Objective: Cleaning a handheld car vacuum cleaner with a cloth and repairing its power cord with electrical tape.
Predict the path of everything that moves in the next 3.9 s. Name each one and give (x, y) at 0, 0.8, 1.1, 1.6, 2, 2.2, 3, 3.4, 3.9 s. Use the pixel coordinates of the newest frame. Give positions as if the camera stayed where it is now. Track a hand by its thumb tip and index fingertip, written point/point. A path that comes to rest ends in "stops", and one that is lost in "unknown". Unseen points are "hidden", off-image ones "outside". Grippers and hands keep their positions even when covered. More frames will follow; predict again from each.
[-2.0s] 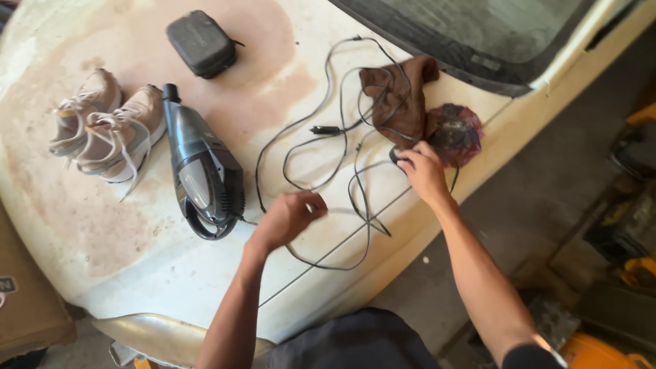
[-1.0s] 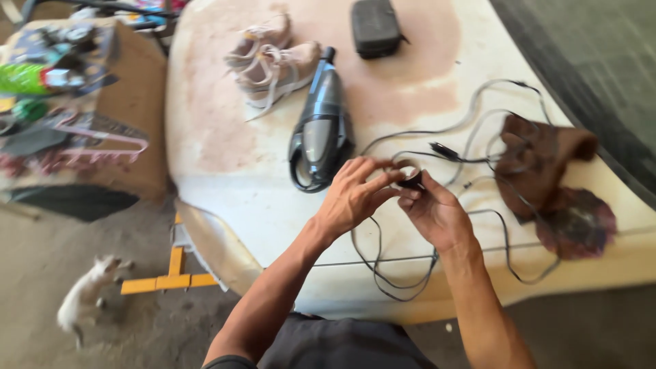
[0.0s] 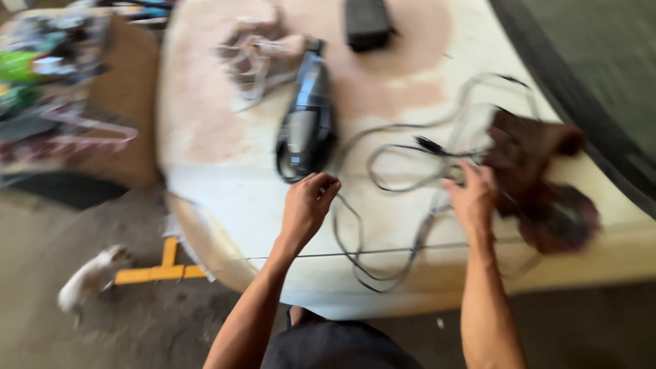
nearly empty tape roll: (454, 176) (465, 129) stops
black electrical tape roll: outside outside outside outside outside outside (329, 169) (388, 195) (430, 189)
left hand: (340, 186)/(338, 183) (303, 149)/(302, 143) (181, 161)/(184, 161) (79, 144)/(81, 144) (81, 127)/(80, 126) (54, 104)/(54, 104) (334, 174)/(334, 173) (389, 193)/(385, 188) (422, 185)/(422, 181)
right hand: (443, 181)/(460, 161) (351, 161)/(352, 143) (213, 167)/(208, 152) (85, 149)/(81, 138) (75, 130)/(73, 121) (90, 125)/(85, 114) (332, 195)/(345, 181) (392, 216)/(402, 213) (425, 208)/(433, 194)

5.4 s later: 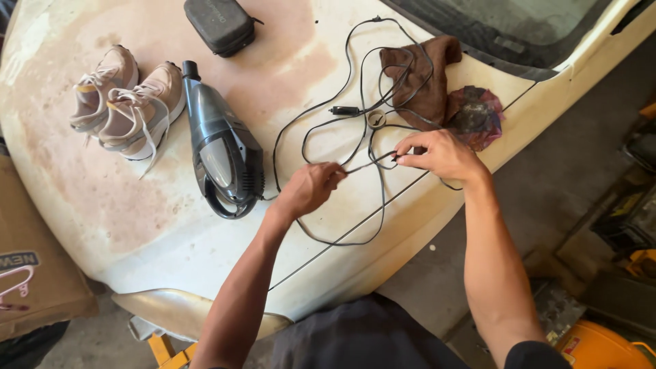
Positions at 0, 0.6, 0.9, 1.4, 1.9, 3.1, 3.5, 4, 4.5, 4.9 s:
black electrical tape roll: (418, 152) (368, 201) (367, 193) (375, 194) (377, 177) (385, 155) (385, 156) (386, 157) (363, 179) (361, 180)
black vacuum power cord: (367, 164) (358, 167) (361, 172) (362, 168) (362, 161) (364, 152) (365, 152) (365, 152) (357, 152) (356, 159)
left hand: (341, 177)/(342, 179) (348, 172)/(350, 173) (353, 177)/(356, 173) (353, 174)/(354, 173) (358, 167)/(354, 157) (354, 154)/(360, 158) (357, 150)/(359, 161) (355, 154)/(361, 161) (347, 154)/(351, 157) (347, 161)/(350, 159)
right hand: (402, 163)/(402, 153) (366, 188)/(367, 187) (363, 178)/(364, 178) (374, 184)/(375, 179) (391, 153)/(385, 152) (394, 132)/(391, 132) (395, 132)/(389, 132) (395, 133)/(390, 134) (365, 163)/(363, 162) (359, 163)/(360, 163)

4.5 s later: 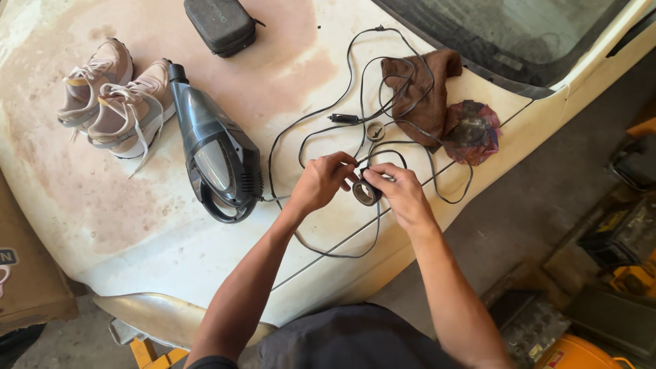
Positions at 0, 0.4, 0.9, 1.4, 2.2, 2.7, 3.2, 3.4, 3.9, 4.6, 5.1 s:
black electrical tape roll: (366, 191) (363, 192) (363, 193) (362, 189) (358, 184) (355, 189) (348, 185) (352, 160) (346, 155) (360, 181) (360, 182)
black vacuum power cord: (361, 164) (359, 171) (360, 171) (361, 176) (363, 182) (364, 184) (359, 183) (357, 179) (354, 173) (348, 172) (355, 173)
left hand: (351, 166)/(354, 169) (350, 173)/(353, 171) (356, 175)/(355, 172) (356, 174)/(353, 183) (356, 190)/(362, 181) (354, 190)/(354, 186) (348, 180)/(347, 179) (349, 183)/(350, 181) (348, 176)/(342, 177) (342, 174)/(345, 166) (350, 176)/(350, 175)
right hand: (369, 175)/(366, 174) (362, 175)/(362, 175) (361, 176)/(366, 175) (358, 183)/(371, 179) (363, 189)/(366, 186) (365, 202)/(368, 195) (340, 161)/(337, 165) (347, 159)/(345, 152) (344, 154)/(343, 140) (358, 182)/(355, 182) (361, 187)/(358, 189)

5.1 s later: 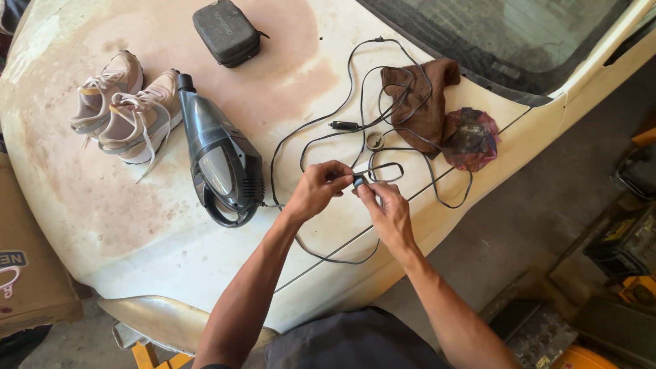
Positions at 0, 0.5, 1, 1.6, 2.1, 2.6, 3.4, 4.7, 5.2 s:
black electrical tape roll: (360, 183) (362, 179) (349, 174) (354, 172) (342, 163) (355, 182) (360, 182) (359, 167) (356, 186)
left hand: (350, 178)/(350, 176) (352, 187)/(351, 187) (352, 190)/(355, 182) (354, 186)/(347, 185) (349, 183)/(344, 187) (342, 176)/(340, 174) (354, 182)/(353, 177) (355, 191)/(348, 193) (345, 178)/(347, 174)
right hand: (361, 188)/(358, 191) (363, 189)/(363, 186) (362, 192)/(368, 186) (343, 158)/(354, 164) (343, 170)/(347, 169) (347, 192)/(359, 188) (358, 195)/(369, 183) (360, 164)/(359, 169) (356, 197)/(361, 199)

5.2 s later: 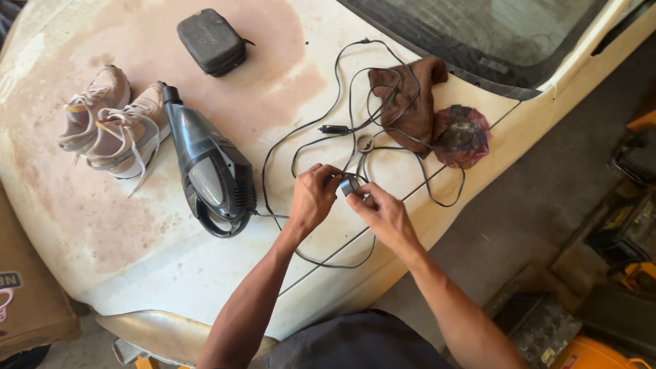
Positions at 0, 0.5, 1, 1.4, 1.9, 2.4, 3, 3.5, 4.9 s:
black electrical tape roll: (350, 187) (357, 189) (355, 181) (350, 165) (358, 160) (361, 185) (352, 195) (353, 202) (360, 180)
black vacuum power cord: (345, 174) (354, 179) (354, 181) (356, 184) (347, 173) (346, 172) (349, 190) (357, 189) (344, 168)
left hand: (338, 179)/(340, 174) (351, 186)/(352, 178) (349, 188)/(348, 186) (342, 198)/(351, 192) (344, 176)/(342, 168) (341, 175)/(342, 174) (340, 197)/(355, 187) (348, 194)/(351, 188) (334, 172)/(337, 167)
right hand: (349, 197)/(356, 199) (358, 203)/(358, 194) (360, 166)/(360, 152) (355, 157)/(354, 144) (360, 163)/(361, 142) (360, 186)/(364, 174) (358, 204)/(353, 200) (361, 209)/(374, 199) (357, 183)/(359, 177)

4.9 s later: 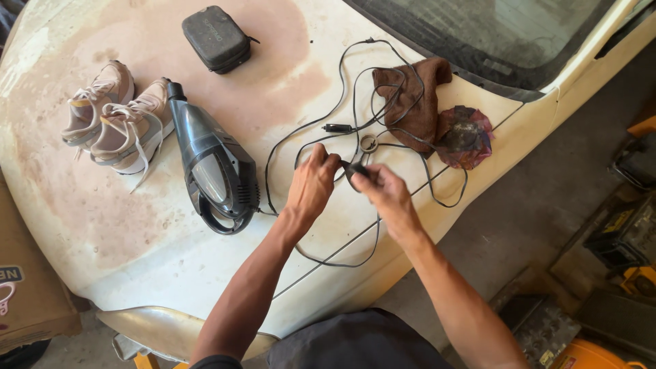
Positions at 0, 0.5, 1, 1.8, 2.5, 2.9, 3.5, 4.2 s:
black electrical tape roll: (359, 176) (358, 183) (349, 181) (357, 146) (350, 168) (349, 183) (355, 165) (357, 169)
black vacuum power cord: (343, 164) (347, 176) (351, 170) (345, 163) (340, 160) (351, 167) (361, 168) (354, 154)
left hand: (333, 168)/(336, 163) (348, 184)/(351, 174) (343, 173)/(336, 170) (339, 168)/(338, 163) (335, 155)/(340, 160) (343, 166)/(343, 168) (354, 171)/(350, 163) (350, 162)/(347, 160)
right hand: (356, 179)/(358, 173) (354, 190)/(352, 185) (372, 167)/(381, 152) (356, 146)/(364, 128) (360, 173)/(358, 162) (353, 191)/(348, 178) (357, 181)/(361, 174) (380, 150)/(396, 142)

